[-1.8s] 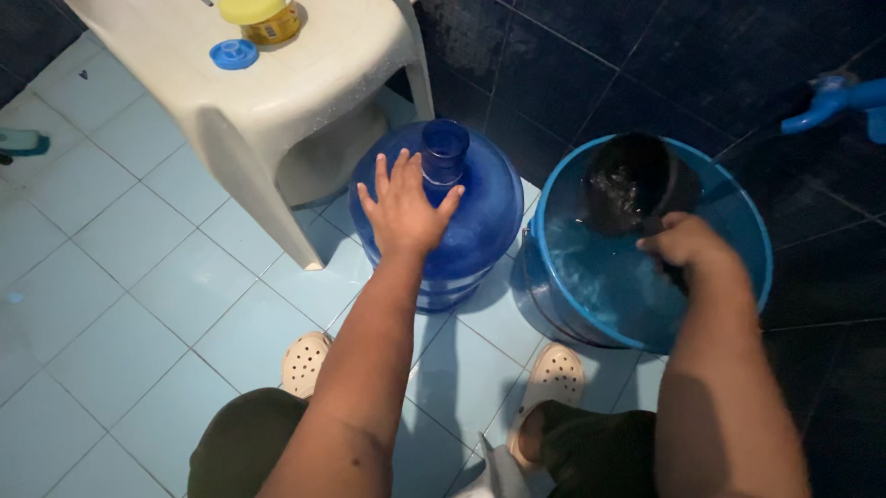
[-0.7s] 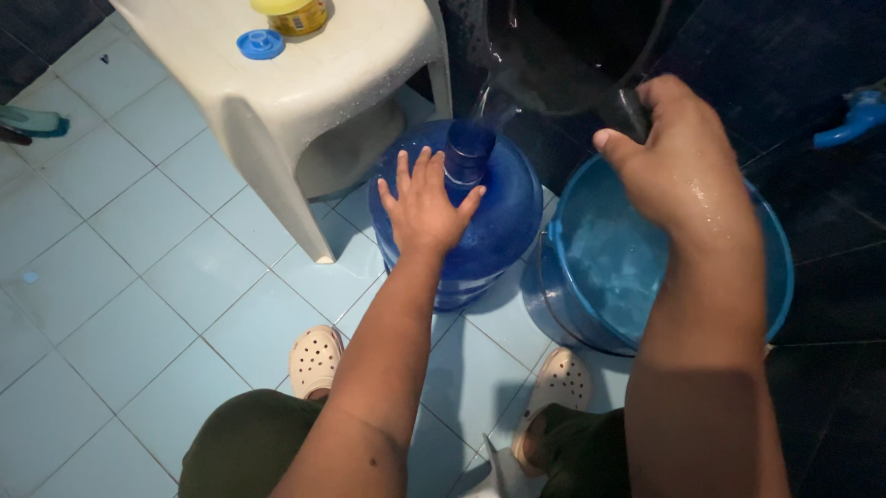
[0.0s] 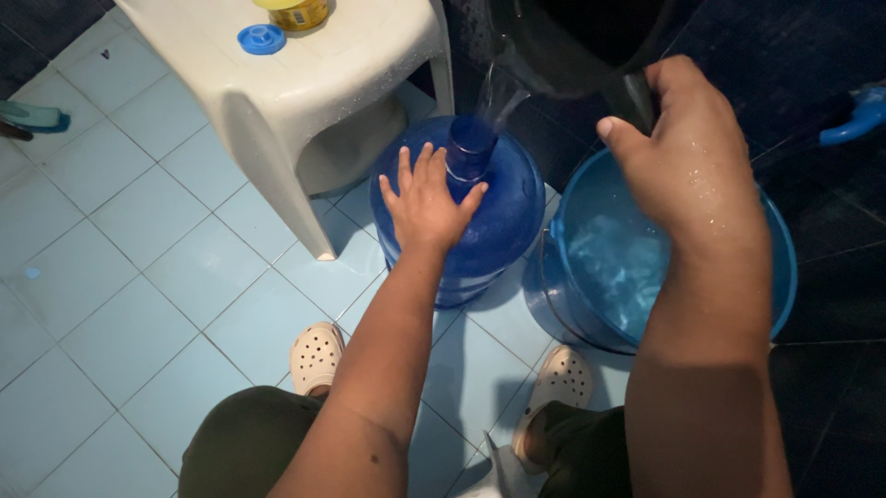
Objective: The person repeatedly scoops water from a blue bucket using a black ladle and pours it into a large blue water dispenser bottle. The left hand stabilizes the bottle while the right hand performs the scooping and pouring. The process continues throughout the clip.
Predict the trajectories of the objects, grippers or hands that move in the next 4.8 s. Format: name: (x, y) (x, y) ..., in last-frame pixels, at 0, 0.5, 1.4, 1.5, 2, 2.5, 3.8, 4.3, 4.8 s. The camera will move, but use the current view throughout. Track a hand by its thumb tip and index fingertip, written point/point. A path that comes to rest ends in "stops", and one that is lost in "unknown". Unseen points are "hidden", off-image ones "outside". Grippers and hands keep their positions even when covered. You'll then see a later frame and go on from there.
black plastic ladle: (581, 39) (569, 40) (597, 51) (637, 69) (669, 201) (661, 192) (567, 54) stops
right hand: (609, 121)/(641, 92) (599, 121)/(629, 90) (622, 139)/(648, 115) (648, 159)/(676, 134) (658, 261)/(676, 239) (664, 239)/(668, 246) (600, 136)/(621, 120) (601, 138)/(630, 115) (603, 136)/(630, 119)

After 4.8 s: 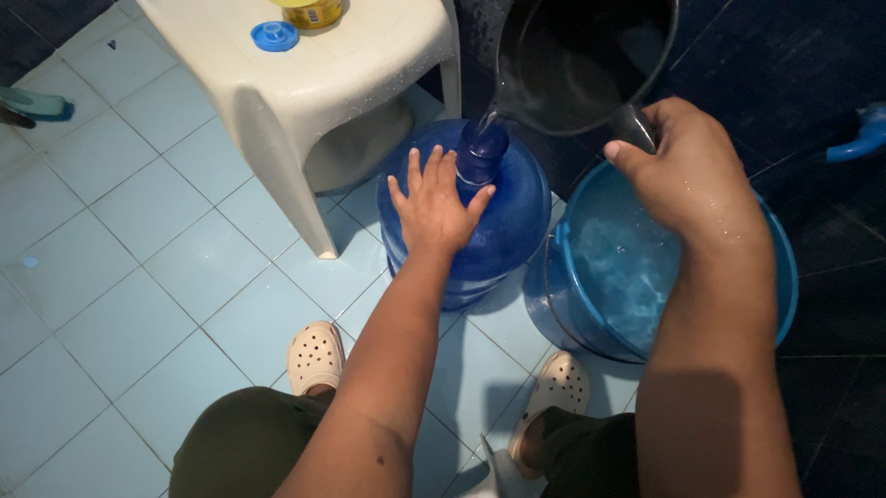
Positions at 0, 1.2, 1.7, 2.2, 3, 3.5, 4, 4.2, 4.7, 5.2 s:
black plastic ladle: (587, 61) (589, 60) (589, 58) (587, 56) (572, 53) (559, 52) (688, 172) (682, 205) (657, 218) (691, 193)
right hand: (616, 143)/(643, 128) (616, 147)/(645, 125) (615, 146)/(646, 123) (613, 143)/(647, 111) (601, 146)/(637, 107) (588, 155)/(613, 120) (699, 241)/(721, 217) (691, 273)/(709, 225) (650, 276)/(672, 240) (708, 235)/(706, 239)

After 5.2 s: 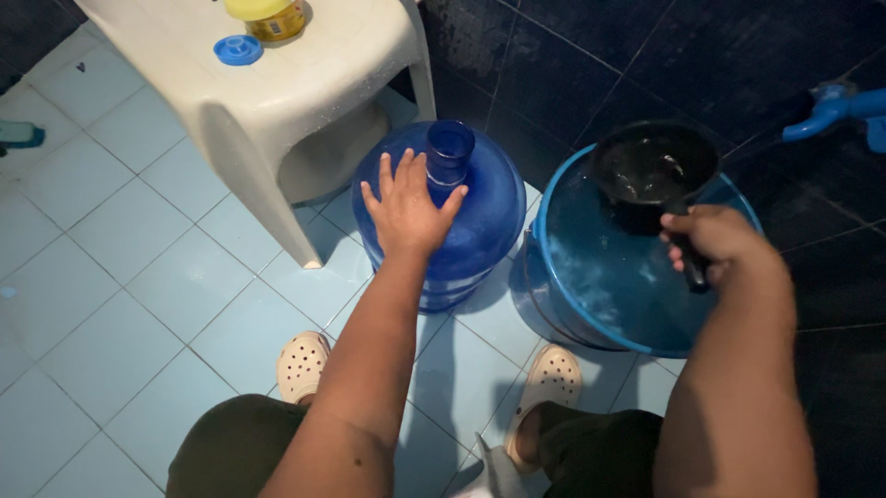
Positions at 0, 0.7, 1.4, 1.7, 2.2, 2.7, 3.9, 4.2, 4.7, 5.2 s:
black plastic ladle: (653, 177) (565, 74) (554, 63) (557, 60) (547, 56) (551, 54) (546, 48) (547, 46) (542, 46) (539, 45)
right hand: (672, 216)/(671, 220) (593, 155)/(596, 163) (586, 146)/(609, 135) (591, 141)/(614, 129) (579, 141)/(600, 130) (580, 134)/(604, 120) (577, 131)/(601, 112) (577, 129)/(602, 107) stops

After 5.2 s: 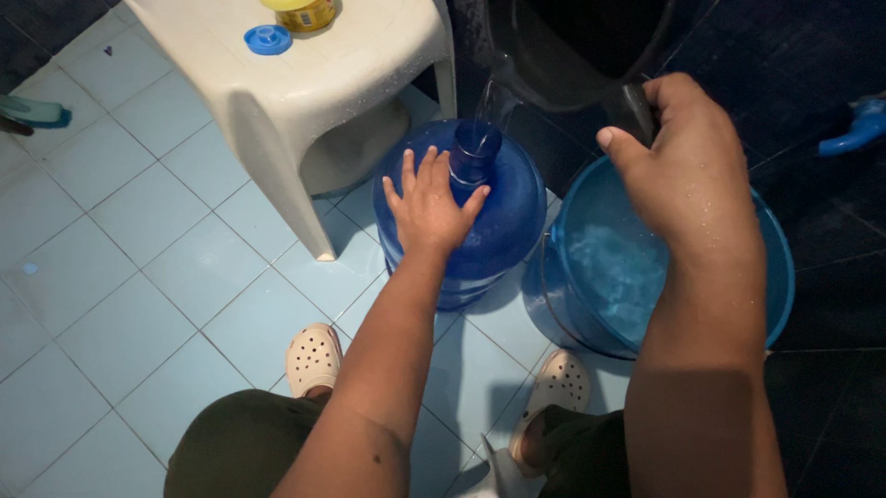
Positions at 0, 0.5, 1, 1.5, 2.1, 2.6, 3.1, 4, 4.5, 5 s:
black plastic ladle: (581, 46) (581, 44) (573, 42) (618, 74) (661, 207) (644, 207) (702, 134) (577, 61) (581, 55) (583, 53)
right hand: (610, 134)/(640, 110) (610, 131)/(641, 105) (605, 131)/(636, 104) (636, 161)/(664, 141) (658, 259)/(679, 233) (648, 258)/(657, 260) (712, 196)/(714, 212) (608, 143)/(639, 127) (609, 137)/(636, 122) (609, 135)/(639, 120)

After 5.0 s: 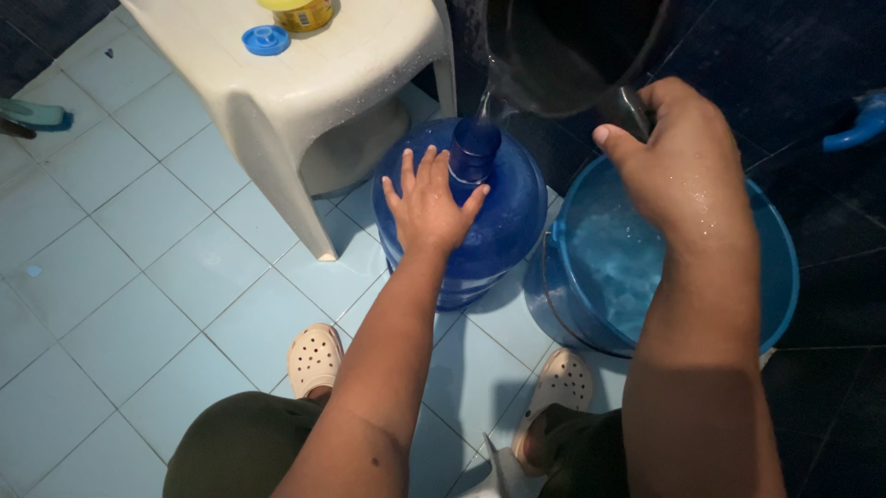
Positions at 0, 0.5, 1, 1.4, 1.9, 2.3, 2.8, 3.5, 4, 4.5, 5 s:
black plastic ladle: (577, 48) (579, 47) (580, 45) (580, 42) (574, 40) (565, 39) (678, 131) (651, 209) (674, 177) (628, 80) (582, 65)
right hand: (604, 131)/(634, 116) (607, 129)/(638, 110) (611, 126)/(645, 102) (610, 122)/(643, 100) (606, 124)/(641, 101) (601, 122)/(634, 90) (684, 206)/(705, 190) (644, 267)/(658, 250) (695, 225)/(696, 230) (654, 159)/(657, 169) (611, 139)/(642, 131)

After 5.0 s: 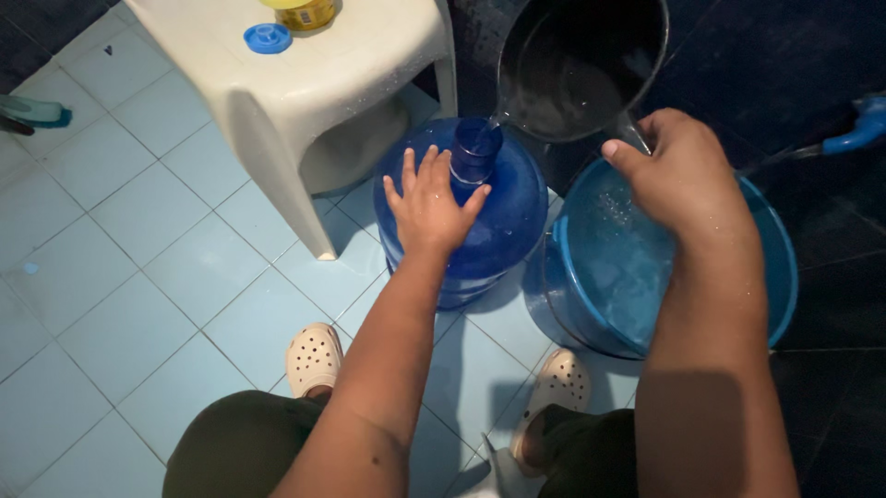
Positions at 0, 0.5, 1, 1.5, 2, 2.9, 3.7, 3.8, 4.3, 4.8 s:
black plastic ladle: (583, 66) (586, 59) (585, 55) (583, 54) (585, 51) (578, 50) (567, 48) (567, 48) (572, 51) (688, 174)
right hand: (611, 140)/(642, 132) (616, 137)/(639, 134) (617, 133)/(644, 123) (616, 131)/(643, 117) (616, 129)/(645, 112) (610, 126)/(640, 107) (602, 125)/(636, 101) (602, 126)/(636, 102) (606, 136)/(641, 110) (693, 242)/(716, 217)

